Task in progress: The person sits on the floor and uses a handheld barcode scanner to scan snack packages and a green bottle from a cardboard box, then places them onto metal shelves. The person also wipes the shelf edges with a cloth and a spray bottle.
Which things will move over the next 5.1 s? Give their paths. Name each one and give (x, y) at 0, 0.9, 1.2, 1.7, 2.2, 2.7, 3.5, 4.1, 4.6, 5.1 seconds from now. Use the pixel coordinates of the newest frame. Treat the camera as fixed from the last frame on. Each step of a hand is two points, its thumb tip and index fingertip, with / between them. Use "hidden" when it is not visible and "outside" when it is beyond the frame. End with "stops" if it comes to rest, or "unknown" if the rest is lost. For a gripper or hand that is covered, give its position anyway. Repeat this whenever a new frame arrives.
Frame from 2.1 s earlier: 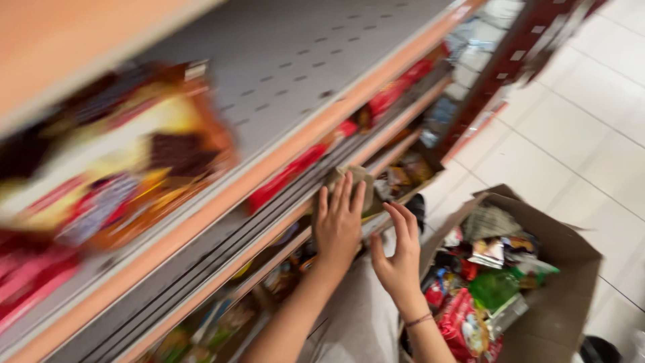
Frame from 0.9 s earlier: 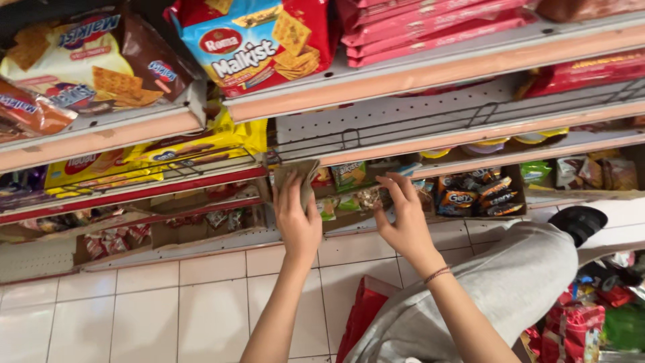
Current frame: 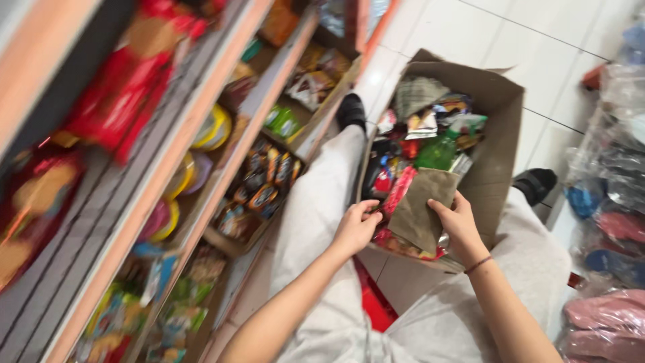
plain olive-brown cloth: (423, 208) (435, 188) (419, 178) (416, 109) stops
green checkered cloth: (418, 96) (421, 85) (415, 76) (392, 171) (388, 183) (407, 167) (424, 123) (400, 122) (413, 115) (440, 138)
open cardboard box of snacks: (441, 161) (441, 161) (441, 161) (425, 162) (427, 168) (431, 155) (448, 129) (442, 121) (447, 125) (447, 125)
left hand: (379, 215)/(374, 202) (407, 129)/(401, 119) (382, 109)/(381, 100) (363, 188)/(363, 184) (359, 202)/(358, 195) (374, 196)/(373, 185) (397, 154)/(397, 138) (368, 135)/(372, 121) (374, 147)/(374, 135) (399, 176)/(399, 163)
right hand: (430, 202)/(431, 192) (438, 185)/(441, 177) (426, 172)/(427, 165) (461, 195)/(489, 182) (483, 223)/(486, 223) (485, 214)/(488, 213) (501, 169)/(503, 169) (478, 173)/(479, 174) (462, 199)/(480, 187) (440, 184)/(442, 169)

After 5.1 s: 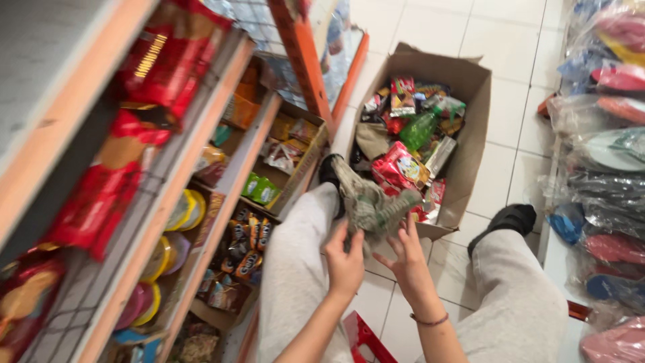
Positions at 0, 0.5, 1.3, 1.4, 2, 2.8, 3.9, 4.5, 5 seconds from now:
green checkered cloth: (371, 205) (335, 350) outside outside outside outside outside outside outside
left hand: (359, 232)/(358, 218) (296, 362)/(306, 347) outside outside outside outside outside outside outside
right hand: (405, 232)/(410, 212) (364, 342)/(353, 320) outside outside outside outside outside outside outside

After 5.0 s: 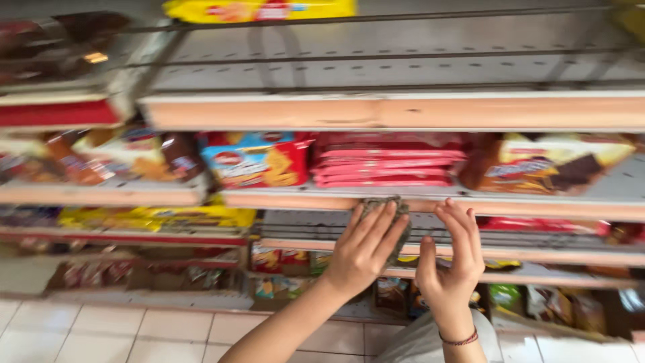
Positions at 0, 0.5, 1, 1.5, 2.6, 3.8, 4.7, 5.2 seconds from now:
green checkered cloth: (385, 222) (577, 220) outside outside (427, 219) (221, 211) (228, 242) (289, 245)
left hand: (392, 236)/(404, 216) (590, 250)/(611, 223) outside outside (441, 232)/(459, 214) (239, 229)/(223, 218) (235, 271)/(231, 253) (297, 255)/(302, 242)
right hand: (431, 234)/(438, 210) (621, 252)/outside outside outside (497, 243)/(508, 224) (353, 268)/(353, 244) (314, 260)/(312, 239) (341, 266)/(343, 246)

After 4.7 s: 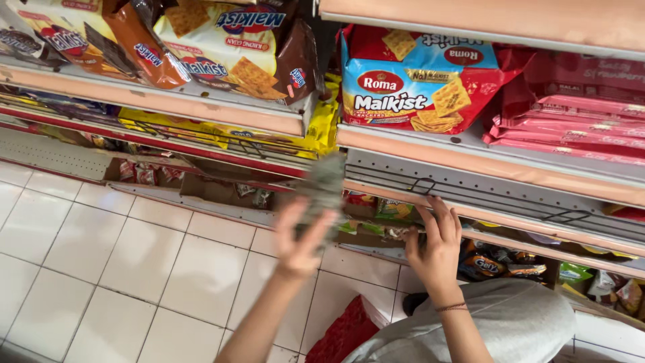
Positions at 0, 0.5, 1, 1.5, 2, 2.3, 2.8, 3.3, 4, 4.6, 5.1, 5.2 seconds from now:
green checkered cloth: (321, 197) (372, 200) (492, 212) (615, 242) outside outside outside outside (454, 210) (329, 210) (523, 62) (617, 97)
left hand: (325, 229)/(329, 212) (378, 212)/(391, 201) (493, 233)/(512, 222) (616, 266)/(637, 252) outside outside outside outside (454, 230)/(473, 217) (329, 227)/(342, 201) (564, 86)/outside outside
right hand: (415, 228)/(419, 205) (444, 238)/(452, 217) (510, 249)/(530, 231) (608, 289)/(639, 277) outside outside outside outside (509, 251)/(519, 226) (455, 250)/(460, 227) outside outside

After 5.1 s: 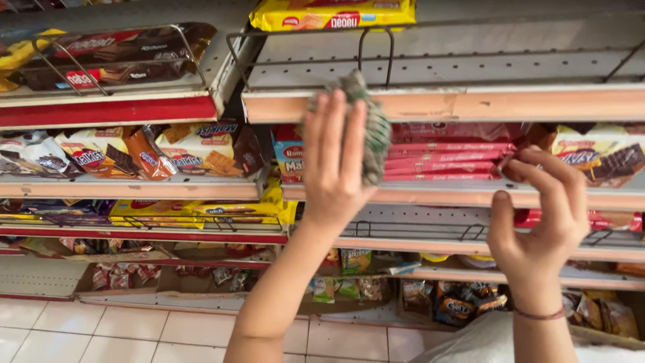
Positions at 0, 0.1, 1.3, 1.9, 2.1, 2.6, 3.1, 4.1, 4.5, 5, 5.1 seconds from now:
green checkered cloth: (355, 131) (393, 140) (272, 133) (328, 139) (303, 148) (315, 122) (470, 128) outside outside outside outside
left hand: (384, 139)/(360, 105) (421, 147)/(406, 116) (298, 132)/(295, 104) (375, 149)/(381, 112) (332, 140)/(322, 104) (348, 136)/(327, 95) (500, 138)/(521, 101) outside outside outside outside
right hand: (504, 187)/(513, 166) (525, 176)/(537, 156) (477, 141)/(493, 88) (482, 135)/(496, 81) (484, 139)/(499, 84) (481, 140)/(497, 86) (572, 142)/(585, 101) outside outside outside outside

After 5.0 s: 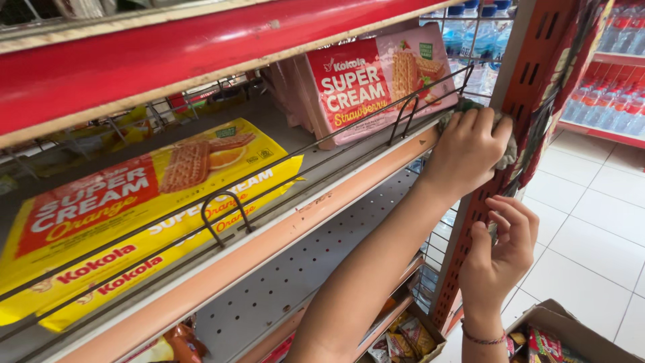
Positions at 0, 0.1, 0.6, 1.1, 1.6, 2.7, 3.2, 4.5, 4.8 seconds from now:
green checkered cloth: (482, 131) (484, 131) (477, 291) outside outside outside outside outside outside
open cardboard box of snacks: (554, 339) (554, 339) (554, 339) (554, 339) (505, 361) outside outside outside outside
left hand: (484, 150)/(499, 126) (493, 155)/(510, 116) (481, 299)/(454, 274) outside outside outside outside outside outside
right hand: (481, 221)/(489, 203) (484, 224)/(493, 207) (531, 305)/(559, 255) outside outside outside outside outside outside

